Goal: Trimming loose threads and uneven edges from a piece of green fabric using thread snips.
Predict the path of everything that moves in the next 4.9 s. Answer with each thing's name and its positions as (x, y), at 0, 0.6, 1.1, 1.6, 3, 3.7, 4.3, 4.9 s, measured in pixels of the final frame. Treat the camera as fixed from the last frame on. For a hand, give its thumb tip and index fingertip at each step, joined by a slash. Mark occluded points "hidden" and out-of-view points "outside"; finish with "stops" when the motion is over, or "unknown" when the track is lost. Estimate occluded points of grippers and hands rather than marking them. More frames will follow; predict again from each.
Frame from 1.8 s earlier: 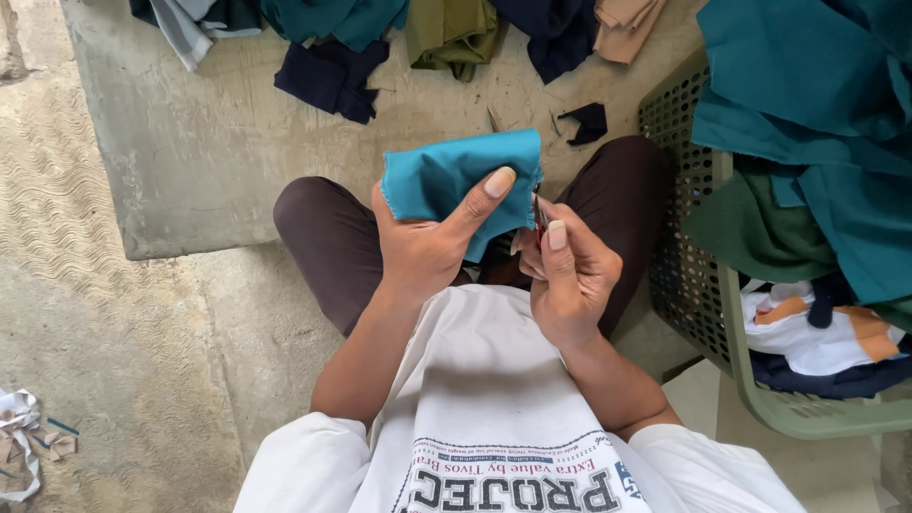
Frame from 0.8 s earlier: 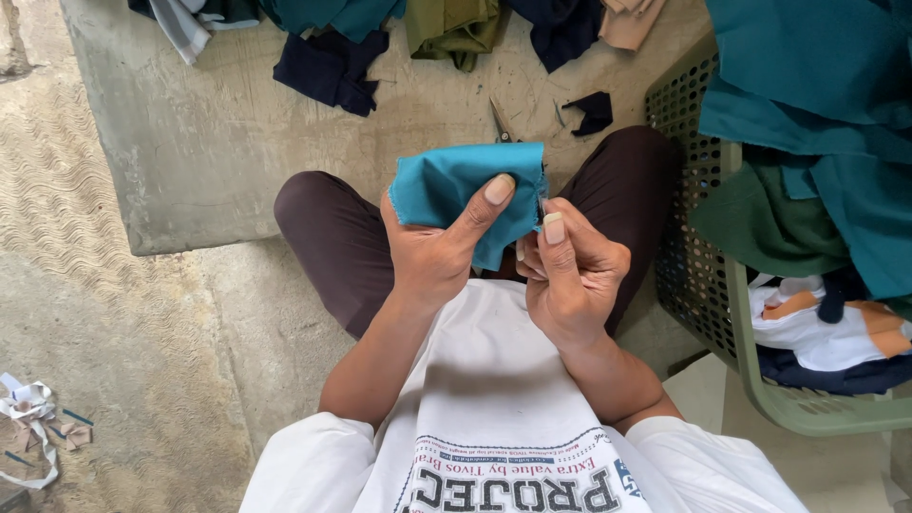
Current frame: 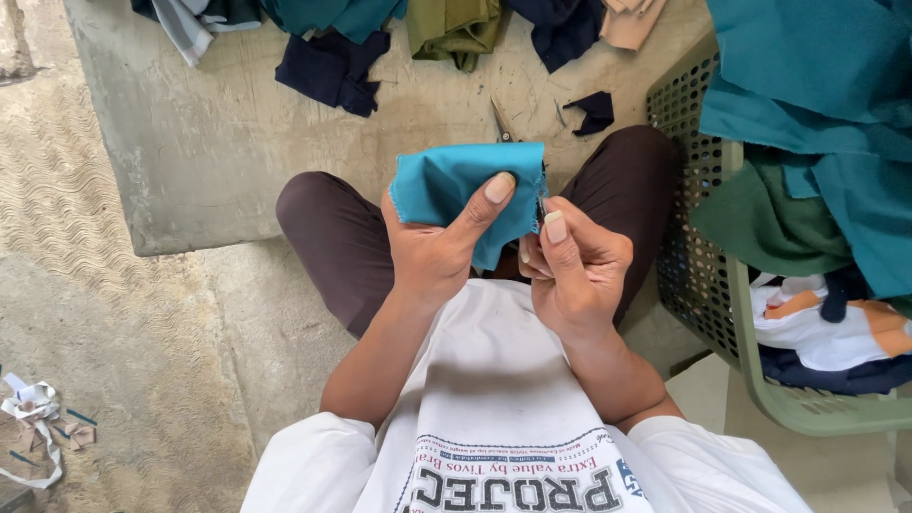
teal fabric piece: (467, 185) (468, 183) (466, 185) (468, 188) (451, 173) (420, 109) (439, 118) (471, 179)
red thread snips: (542, 222) (544, 228) (546, 206) (552, 225) (593, 191) (532, 209) (574, 212) (583, 214)
left hand: (496, 185)/(493, 184) (500, 181)/(499, 191) (515, 184)/(509, 189) (516, 195)/(506, 191) (488, 168)/(476, 188) (395, 58)/(388, 79) (486, 169)/(439, 98) (412, 155)/(461, 135)
right hand: (556, 227)/(526, 207) (558, 219)/(524, 204) (559, 210)/(535, 191) (569, 209)/(533, 214) (546, 205)/(557, 143) (484, 217)/(494, 217) (515, 209)/(529, 193) (519, 206)/(524, 194)

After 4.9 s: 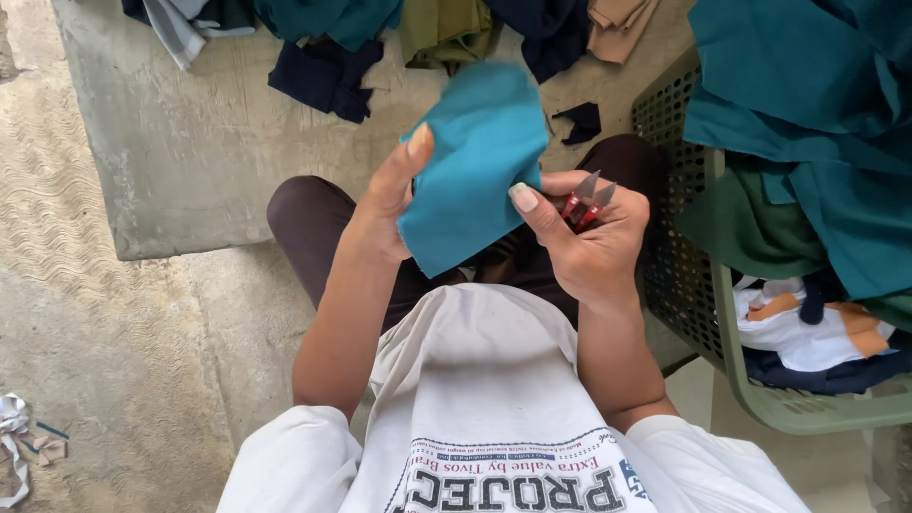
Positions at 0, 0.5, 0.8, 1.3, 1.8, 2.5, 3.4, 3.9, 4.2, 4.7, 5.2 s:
teal fabric piece: (475, 168) (476, 146) (468, 148) (470, 158) (466, 152) (463, 148) (471, 152) stops
red thread snips: (584, 204) (602, 234) (601, 249) (581, 257) (574, 255) stops
left hand: (417, 142)/(463, 126) (511, 194)/(495, 126) (517, 206)/(491, 147) (508, 235)/(474, 156) (526, 231)/(490, 157) (514, 234)/(464, 144) (524, 239)/(493, 187) (520, 239)/(490, 188) (522, 240)/(491, 188) (516, 241)/(479, 178) (524, 243)/(496, 198)
right hand: (522, 195)/(527, 184) (538, 221)/(546, 212) (578, 240)/(552, 217) (613, 260)/(567, 208) (600, 267)/(569, 227) (588, 268)/(554, 245) (588, 259)/(558, 245) (586, 262)/(559, 242) (585, 260)/(562, 235) (588, 265)/(565, 233) (585, 260)/(565, 226)

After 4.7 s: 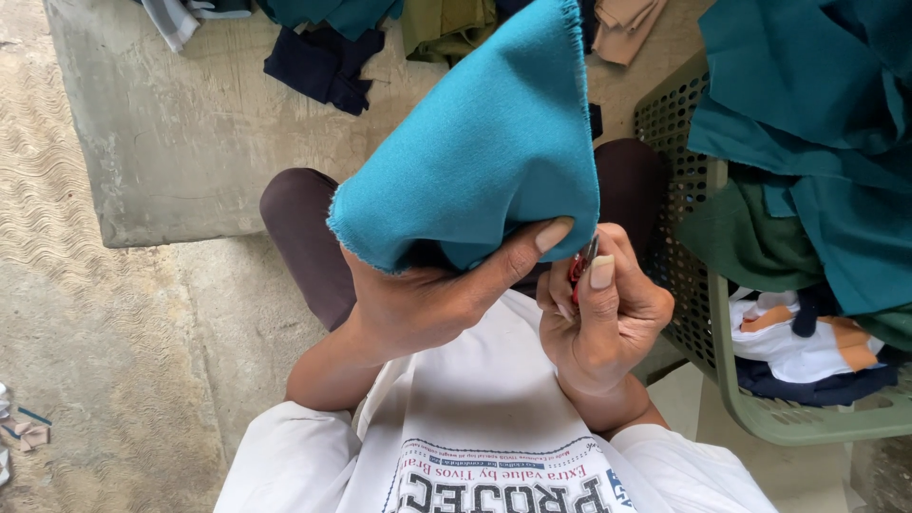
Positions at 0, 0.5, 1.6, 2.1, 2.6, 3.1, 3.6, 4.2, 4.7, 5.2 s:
teal fabric piece: (487, 157) (490, 160) (499, 166) (504, 167) (513, 170) (508, 166) (508, 166) (510, 167) stops
left hand: (530, 248)/(496, 182) (538, 250)/(512, 203) (550, 256)/(523, 209) (549, 256)/(531, 218) (558, 258)/(537, 215) (551, 257)/(532, 204) (552, 257)/(532, 210) (558, 256)/(533, 210) (558, 258)/(540, 216) (556, 259)/(540, 214)
right hand: (597, 271)/(574, 238) (595, 267)/(576, 231) (601, 266)/(579, 236) (612, 263)/(572, 244) (613, 262)/(578, 260) (612, 264)/(582, 238) stops

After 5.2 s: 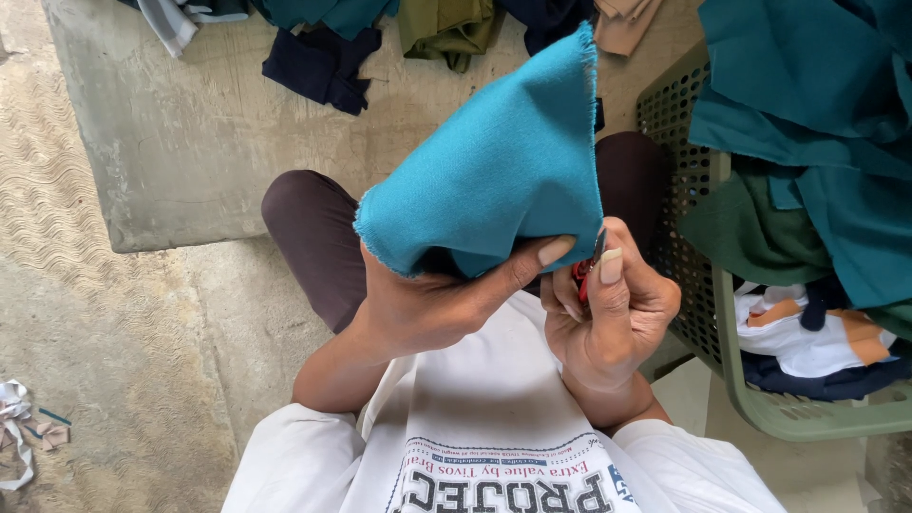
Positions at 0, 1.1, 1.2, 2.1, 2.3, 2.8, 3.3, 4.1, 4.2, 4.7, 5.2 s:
teal fabric piece: (499, 174) (504, 181) (504, 181) (511, 185) (508, 185) (498, 166) (496, 187) (465, 153) (465, 157) (474, 164) (481, 169)
red thread snips: (589, 265) (588, 267) (588, 267) (593, 266) (601, 258) (611, 254) (601, 253) (583, 248) stops
left hand: (542, 261)/(525, 216) (538, 265)/(522, 211) (543, 266)/(526, 211) (548, 266)/(528, 214) (550, 270)/(535, 215) (518, 255)/(500, 176) (511, 232)/(503, 203) (530, 237)/(505, 173) (528, 238)/(494, 163) (529, 243)/(507, 189) (539, 248)/(515, 193)
right hand: (606, 266)/(576, 244) (609, 261)/(581, 233) (602, 266)/(582, 233) (612, 261)/(585, 233) (618, 256)/(588, 264) (559, 242)/(562, 227) (546, 246)/(551, 238) (611, 249)/(580, 196) (594, 253)/(571, 205) (581, 260)/(574, 226) (584, 264)/(583, 230)

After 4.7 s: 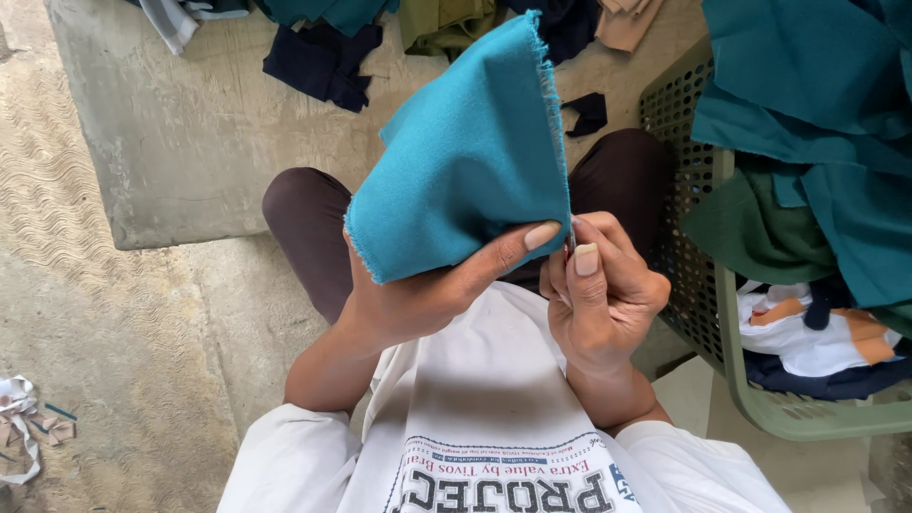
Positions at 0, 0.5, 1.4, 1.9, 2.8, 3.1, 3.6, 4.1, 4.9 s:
teal fabric piece: (470, 161) (478, 167) (486, 172) (490, 176) (498, 182) (501, 183) (506, 186) (507, 188) (515, 190)
red thread snips: (571, 245) (577, 242) (586, 240) (588, 240) (593, 240) (594, 240) (595, 240) (599, 238) (609, 237)
left hand: (527, 241)/(504, 187) (537, 246)/(512, 190) (540, 250)/(516, 194) (545, 254)/(524, 201) (546, 262)/(535, 211) (545, 263)/(533, 213) (554, 262)/(540, 214) (554, 264)/(539, 212) (563, 266)/(552, 221)
right hand: (581, 259)/(574, 224) (585, 262)/(583, 227) (593, 258)/(588, 225) (595, 257)/(589, 224) (600, 256)/(585, 219) (600, 256)/(589, 230) (600, 252)/(581, 214) (612, 249)/(589, 208) (625, 250)/(610, 206)

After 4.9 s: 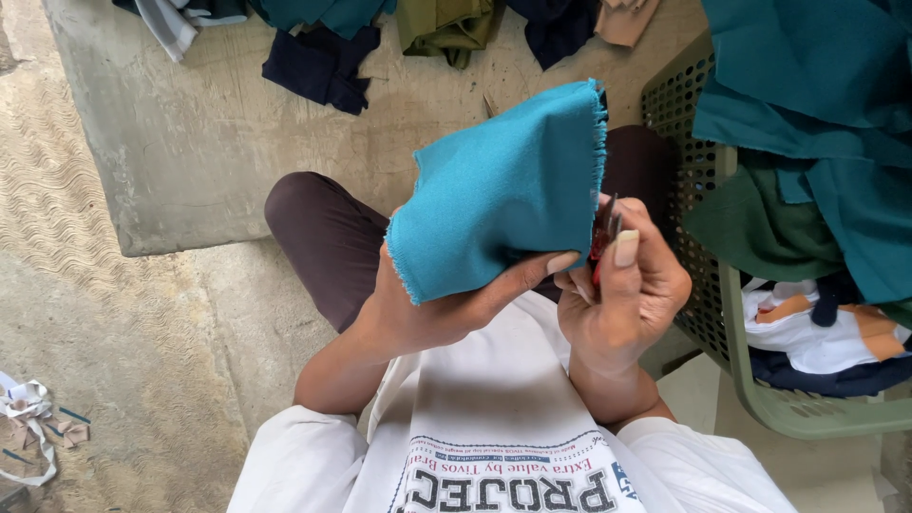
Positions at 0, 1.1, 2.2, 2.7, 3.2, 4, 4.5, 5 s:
teal fabric piece: (504, 192) (470, 172) (492, 157) (497, 160) (498, 158) (502, 159) (504, 162) (508, 165)
red thread snips: (603, 238) (617, 226) (580, 238) (588, 240) (591, 240) (594, 238) stops
left hand: (554, 268)/(543, 222) (521, 181)/(520, 156) (538, 224)/(506, 179) (552, 231)/(532, 199) (551, 231)/(521, 175) (553, 236)/(523, 181) stops
right hand: (618, 250)/(603, 207) (549, 228)/(570, 189) (598, 250)/(579, 203) (600, 249)/(581, 215) (602, 248)/(583, 215) (606, 250)/(589, 218) (608, 251)/(588, 218) (614, 256)/(593, 222)

